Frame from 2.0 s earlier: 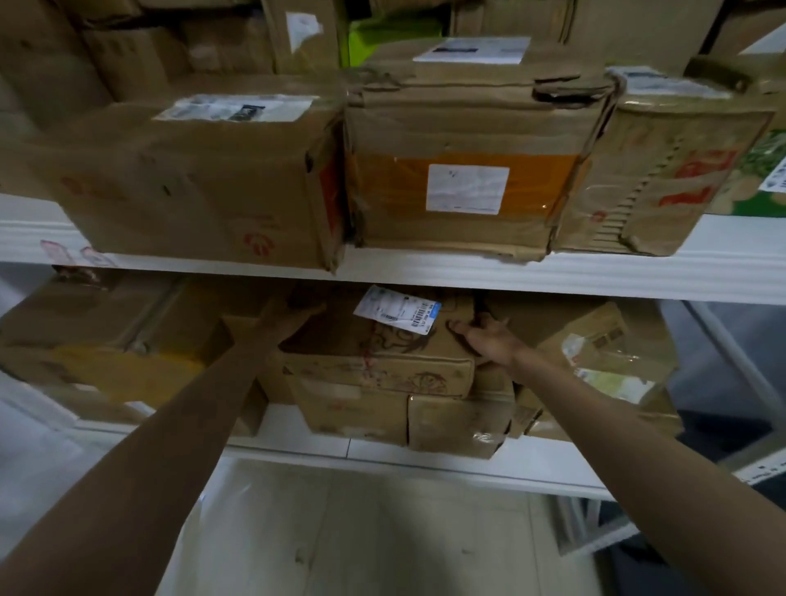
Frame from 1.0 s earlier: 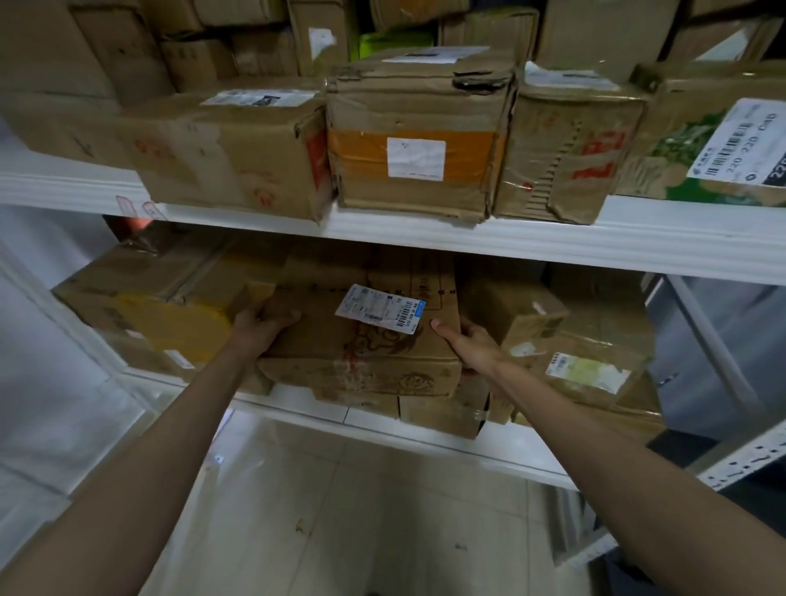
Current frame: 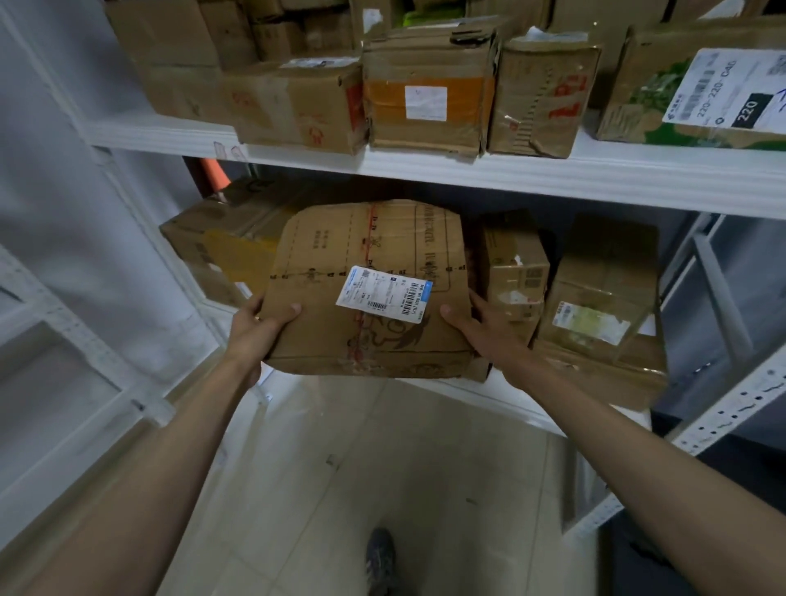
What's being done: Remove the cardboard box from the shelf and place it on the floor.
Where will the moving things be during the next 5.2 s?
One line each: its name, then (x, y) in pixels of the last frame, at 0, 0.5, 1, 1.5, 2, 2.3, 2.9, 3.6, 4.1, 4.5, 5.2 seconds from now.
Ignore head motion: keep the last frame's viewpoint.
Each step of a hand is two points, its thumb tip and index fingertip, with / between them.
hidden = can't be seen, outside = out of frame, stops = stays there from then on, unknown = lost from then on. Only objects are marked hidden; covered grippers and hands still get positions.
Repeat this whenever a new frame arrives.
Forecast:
flat cardboard box with red tape and a blue-white label: (368, 289) (361, 358) (450, 457) outside outside outside outside outside outside outside outside
left hand: (300, 302)/(285, 287) (275, 396)/(256, 372) (350, 493)/(333, 447) outside/(594, 579) outside outside outside outside outside outside outside
right hand: (441, 305)/(450, 283) (437, 400)/(449, 366) (537, 575)/(561, 529) outside unknown

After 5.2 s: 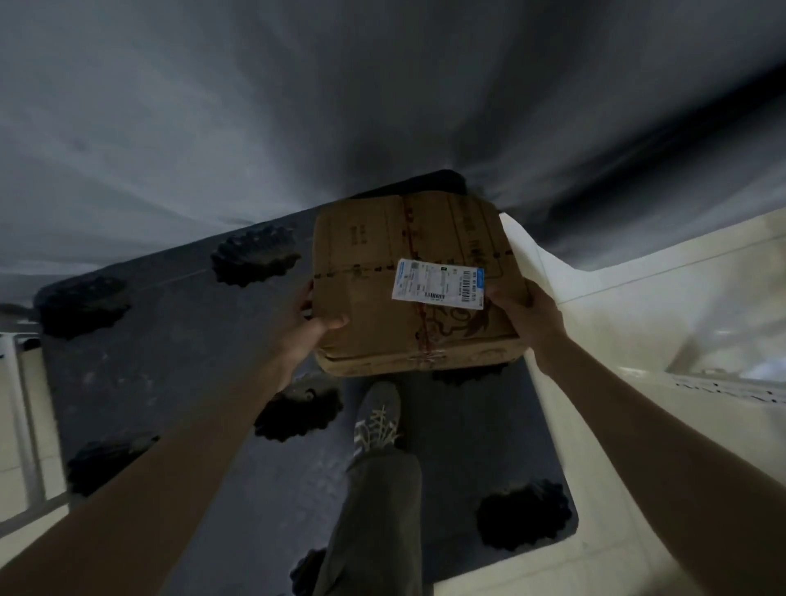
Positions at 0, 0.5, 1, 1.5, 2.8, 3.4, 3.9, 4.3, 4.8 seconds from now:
flat cardboard box with red tape and a blue-white label: (418, 280) (415, 233) (406, 238) (407, 230) stops
left hand: (351, 312)/(320, 277) (366, 260)/(341, 230) (383, 295)/(366, 269) (343, 399)/(327, 357) unknown
right hand: (489, 285)/(508, 279) (478, 225)/(489, 219) (432, 279)/(434, 260) (461, 387)/(456, 360) unknown

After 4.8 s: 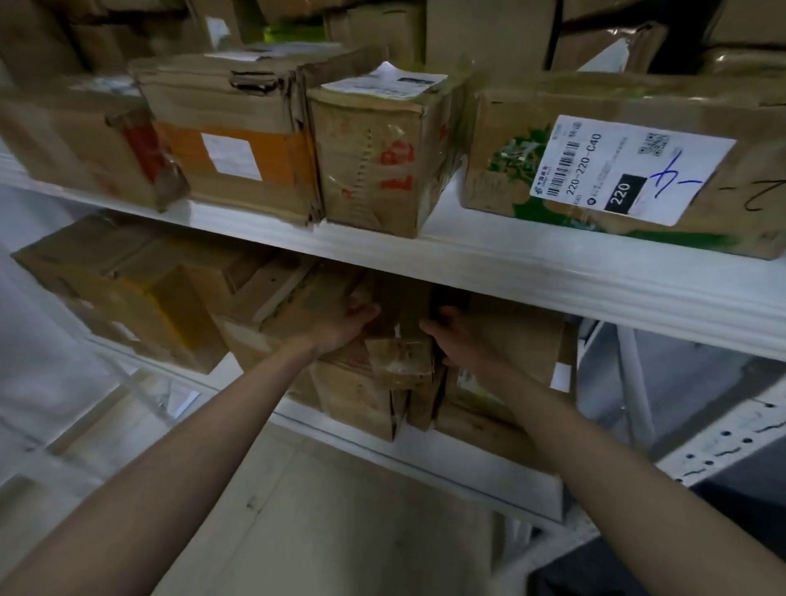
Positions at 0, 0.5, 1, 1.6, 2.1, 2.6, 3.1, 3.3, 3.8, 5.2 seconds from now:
small narrow cardboard box: (399, 334) (403, 333) (432, 355) (508, 513) outside outside outside outside outside outside
left hand: (381, 301)/(376, 296) (398, 317)/(383, 315) (416, 347)/(410, 338) (509, 514)/(481, 468) outside/(493, 563) outside outside outside outside outside
right hand: (417, 315)/(434, 307) (404, 329)/(421, 308) (426, 360)/(437, 347) (552, 570)/(532, 485) outside outside unknown

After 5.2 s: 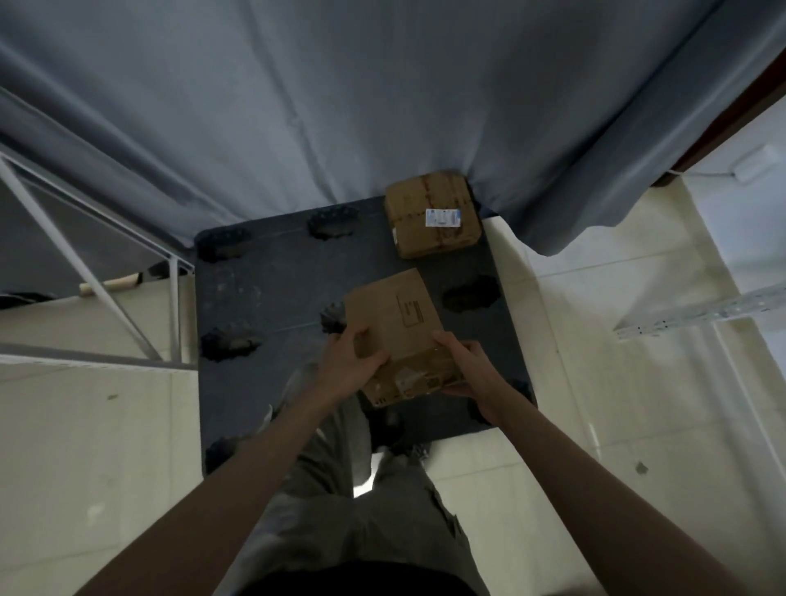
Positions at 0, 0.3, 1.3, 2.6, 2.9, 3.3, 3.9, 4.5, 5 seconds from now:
small narrow cardboard box: (399, 335) (399, 316) (411, 279) (416, 285) stops
left hand: (389, 347)/(366, 323) (387, 319)/(371, 300) (405, 305)/(396, 286) (245, 321)/(231, 284) outside outside outside outside outside
right hand: (433, 333)/(447, 345) (426, 309)/(438, 323) (426, 290)/(432, 290) (316, 280)/(309, 252) outside outside outside outside outside

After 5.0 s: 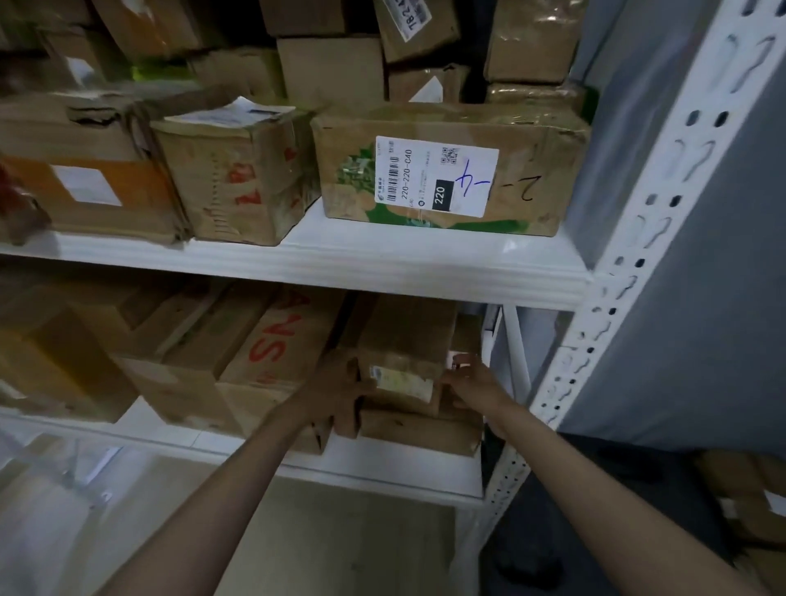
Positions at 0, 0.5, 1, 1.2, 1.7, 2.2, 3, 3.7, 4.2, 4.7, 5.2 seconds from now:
taped cardboard box with a yellow-green label and black lettering: (405, 350) (407, 366) (418, 373) (423, 376) (442, 445) (467, 567) outside hidden outside outside outside
left hand: (375, 383)/(372, 363) (383, 333)/(367, 322) (403, 344)/(389, 342) (406, 367)/(389, 357) (429, 491)/(398, 452) outside/(404, 594) outside unknown
right hand: (436, 373)/(444, 363) (421, 361)/(440, 357) (436, 360)/(445, 366) (443, 381)/(460, 380) (490, 515)/(491, 471) outside/(529, 585) outside unknown

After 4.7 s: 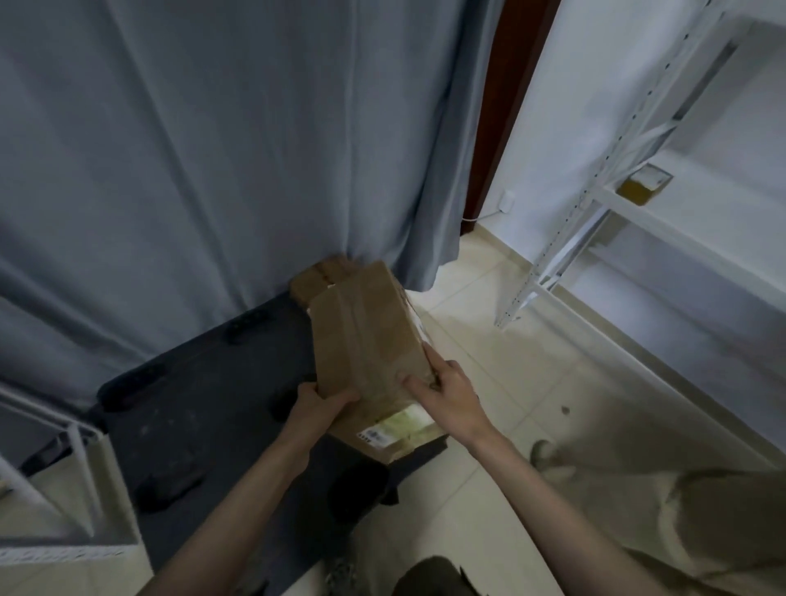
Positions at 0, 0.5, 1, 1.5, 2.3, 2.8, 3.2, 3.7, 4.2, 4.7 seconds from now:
taped cardboard box with a yellow-green label and black lettering: (375, 360) (430, 314) (431, 287) (401, 302) (386, 315) (384, 314) stops
left hand: (360, 389)/(329, 385) (427, 316)/(396, 322) (434, 298)/(409, 304) (402, 315)/(386, 320) (392, 339)/(374, 343) (385, 335)/(377, 339) (387, 334)/(374, 335) (383, 334)/(370, 337) (377, 283)/(364, 281) (199, 400)/(160, 386)
right hand: (401, 372)/(418, 338) (460, 297)/(457, 291) (455, 276)/(452, 265) (419, 297)/(422, 290) (403, 338)/(404, 321) (397, 341)/(393, 331) (399, 329)/(404, 326) (411, 333)/(410, 328) (402, 262)/(398, 262) (241, 360)/(229, 358)

